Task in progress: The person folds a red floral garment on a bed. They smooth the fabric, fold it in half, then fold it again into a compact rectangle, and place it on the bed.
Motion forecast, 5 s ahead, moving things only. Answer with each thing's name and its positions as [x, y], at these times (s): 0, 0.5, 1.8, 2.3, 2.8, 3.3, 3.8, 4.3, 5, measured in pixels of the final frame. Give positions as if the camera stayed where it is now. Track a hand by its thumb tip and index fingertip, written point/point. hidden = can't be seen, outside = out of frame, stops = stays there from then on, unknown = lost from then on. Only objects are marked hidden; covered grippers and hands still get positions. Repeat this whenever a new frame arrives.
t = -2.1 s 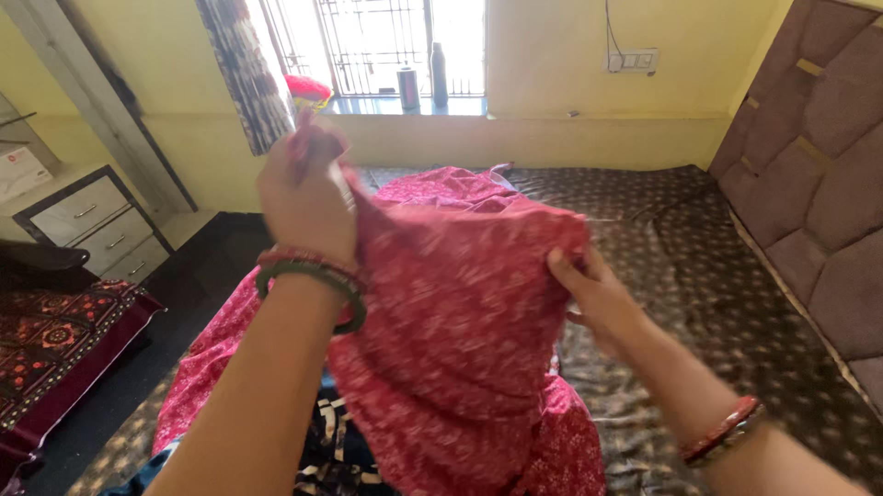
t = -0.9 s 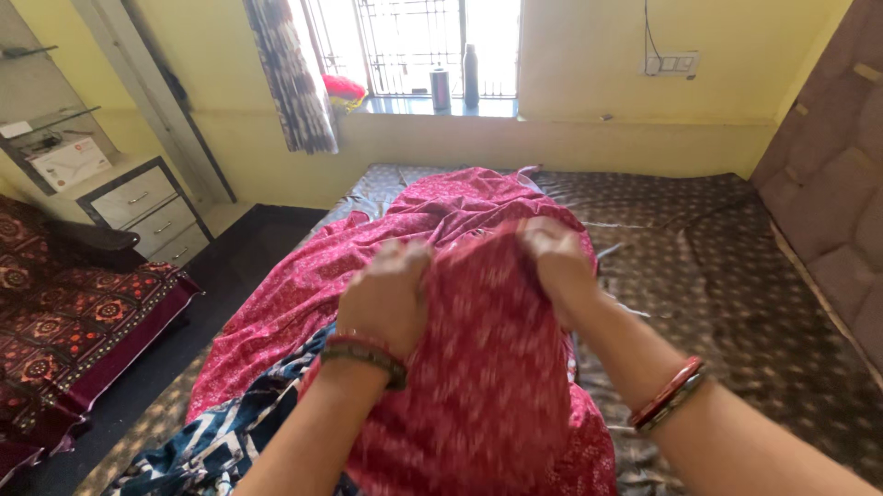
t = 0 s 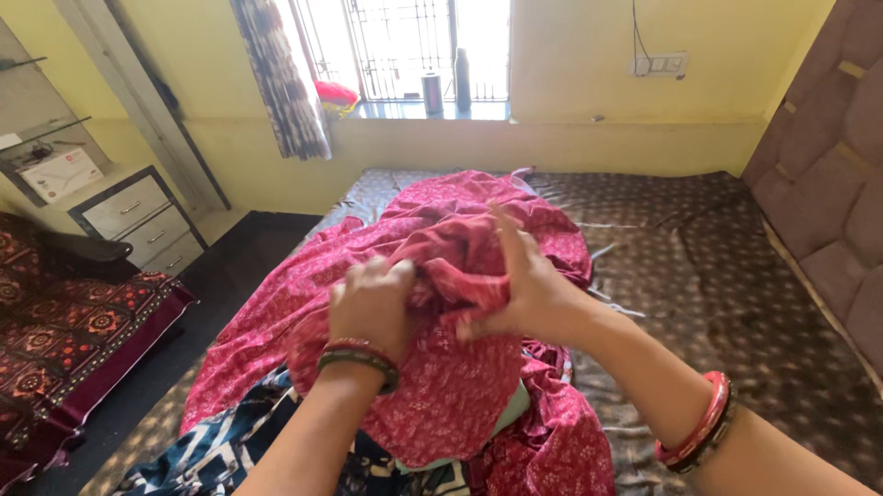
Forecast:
red floral pillowcase: [435, 344] [502, 352] [558, 248] [600, 256] [592, 265] [600, 289] [537, 312] [665, 354] [551, 401]
green pillow: [510, 411] hidden [281, 399] [284, 381] [341, 356] [332, 402] [324, 403] [399, 405] [397, 379]
left hand: [405, 304]/[406, 271] [464, 299]/[421, 220] [309, 312]/[305, 299] [299, 260]/[287, 261] [317, 252]/[308, 252] [268, 350]/[265, 346] [357, 369]/[329, 359] [267, 399]/[244, 391] [326, 347]/[301, 356]
right hand: [463, 330]/[496, 198] [501, 253]/[510, 238] [834, 76]/[834, 19] [708, 219]/[703, 238] [580, 312]/[541, 331] [605, 245]/[575, 248] [556, 264]/[546, 255] [712, 261]/[718, 272] [531, 315]/[543, 316]

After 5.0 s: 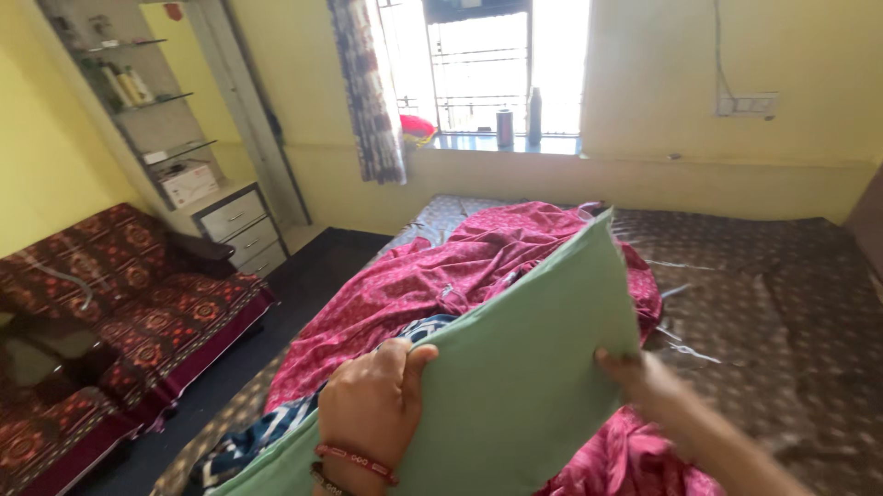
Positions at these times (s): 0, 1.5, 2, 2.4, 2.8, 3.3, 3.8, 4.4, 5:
red floral pillowcase: [635, 462] [635, 462] [635, 462] [635, 462] [635, 462] [635, 462] [635, 462] outside [680, 432]
green pillow: [476, 393] outside hidden hidden hidden hidden hidden hidden hidden
right hand: [606, 350]/[617, 354] outside unknown

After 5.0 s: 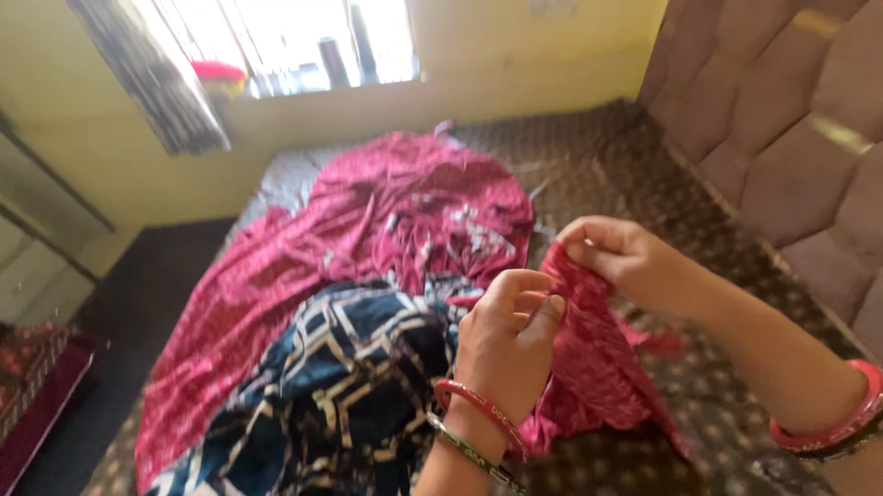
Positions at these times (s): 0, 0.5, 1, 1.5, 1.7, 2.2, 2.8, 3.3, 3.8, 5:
red floral pillowcase: [593, 365] [596, 483] [502, 398] [529, 381] [558, 380] [690, 355] [647, 328] [554, 363] [487, 339] [488, 401]
left hand: [553, 302]/[540, 285] [569, 367]/[585, 270] [446, 303]/[424, 278] [464, 306]/[467, 285] [399, 247]/[410, 237] [446, 309]/[428, 281] [336, 302]/[330, 288] [547, 247]/[514, 248] [368, 220]/[353, 212] [462, 303]/[456, 244]
right hand: [571, 254]/[558, 262] [563, 282]/[538, 290] [710, 35]/[645, 77] [678, 10]/outside outside outside outside [535, 292]/[539, 268] [521, 251]/[513, 230] [495, 285]/[491, 248]

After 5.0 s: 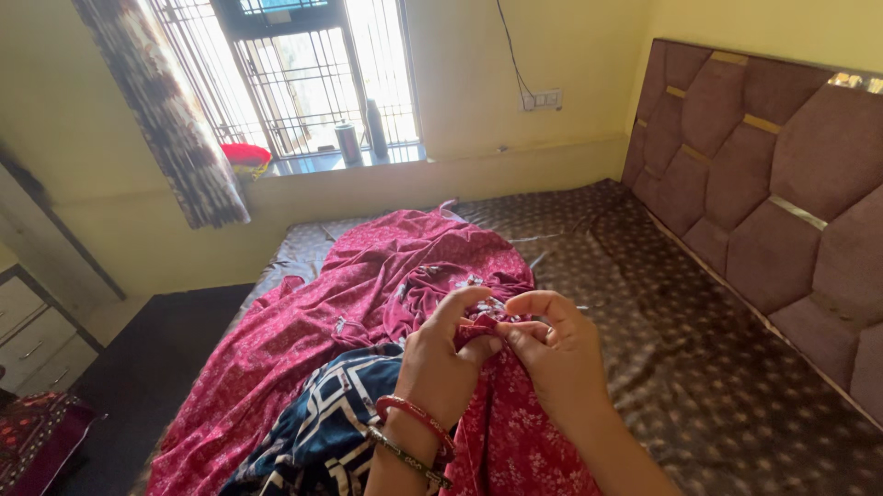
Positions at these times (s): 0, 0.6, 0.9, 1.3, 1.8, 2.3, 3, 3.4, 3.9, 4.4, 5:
red floral pillowcase: [510, 427] [500, 437] [475, 406] [498, 398] [496, 434] [439, 468] [408, 435] [451, 474] [510, 442] [516, 434] [523, 449]
left hand: [489, 345]/[484, 301] [498, 343]/[489, 332] [404, 272]/[390, 266] [302, 332]/[302, 321] [271, 358]/[259, 349] [128, 352]/[106, 362] [54, 358]/[11, 360] [54, 355]/[44, 363] [453, 326]/[463, 318] [445, 372]/[447, 339] [467, 378]/[463, 366]
right hand: [512, 333]/[508, 304] [560, 434]/[553, 415] [562, 429]/[555, 400] [594, 336]/[606, 318] [602, 353]/[618, 350] [588, 422]/[611, 417] [644, 341]/[639, 346] [701, 304]/[698, 307] [513, 344]/[500, 335] [527, 352]/[497, 336] [534, 359]/[497, 347]

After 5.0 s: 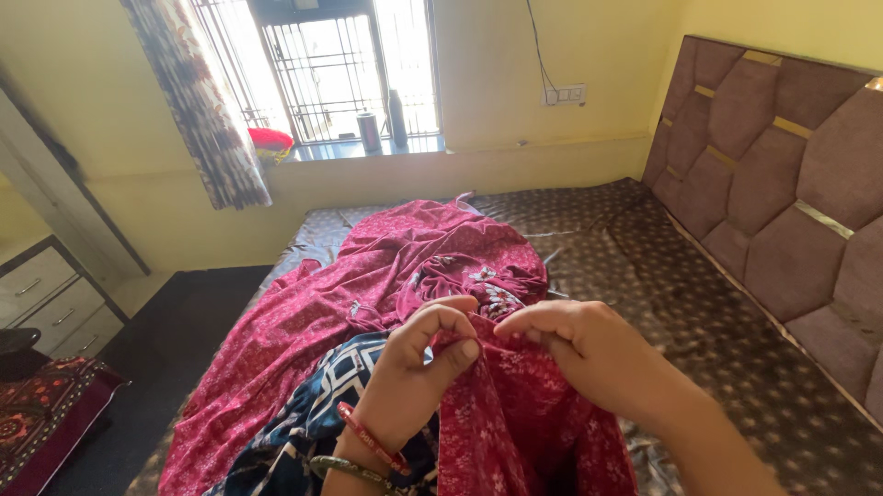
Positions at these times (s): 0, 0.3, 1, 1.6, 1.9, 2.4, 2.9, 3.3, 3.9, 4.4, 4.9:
red floral pillowcase: [524, 420] [529, 410] [526, 414] [462, 398] [484, 391] [477, 397] [505, 385] [529, 412] [423, 362] [447, 317] [477, 370]
left hand: [475, 351]/[471, 339] [482, 357]/[474, 345] [455, 356]/[454, 343] [344, 296]/[334, 295] [327, 308]/[316, 309] [319, 317]/[315, 309] [308, 323]/[306, 327] [535, 322]/[512, 271] [273, 215]/[252, 213] [185, 283]/[193, 271] [299, 282]/[292, 283]
right hand: [540, 337]/[505, 324] [559, 319]/[519, 299] [531, 359]/[522, 314] [623, 357]/[612, 351] [662, 300]/[642, 295] [628, 336]/[621, 310] [616, 283]/[606, 287] [533, 293]/[527, 288] [614, 366]/[615, 366] [706, 246]/[690, 243] [642, 275]/[632, 275]

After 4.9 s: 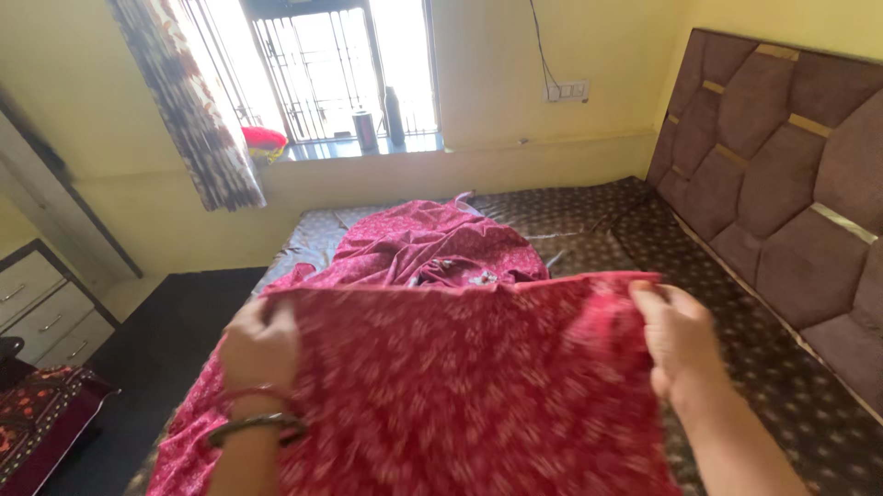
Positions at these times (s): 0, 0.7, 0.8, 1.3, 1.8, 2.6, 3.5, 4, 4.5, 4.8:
red floral pillowcase: [469, 386] [492, 381] [479, 382] [489, 368] [462, 400] [536, 409] [516, 388] [527, 421] [566, 396] [526, 441]
left hand: [284, 297]/[277, 299] [463, 292]/[456, 279] [446, 287]/[440, 272] [383, 303]/[378, 301] [465, 324]/[459, 312] [491, 334]/[480, 327] [460, 427]/[459, 394] [420, 437]/[418, 422] [449, 403]/[453, 393] [462, 489]/[473, 475]
right hand: [639, 284]/[629, 283] [499, 341]/[520, 284] [527, 368]/[538, 301] [565, 287]/[585, 300] [482, 332]/[496, 296] [521, 301]/[511, 310] [541, 301]/[536, 289] [619, 338]/[607, 322] [679, 382]/[658, 367] [646, 484]/[626, 468]

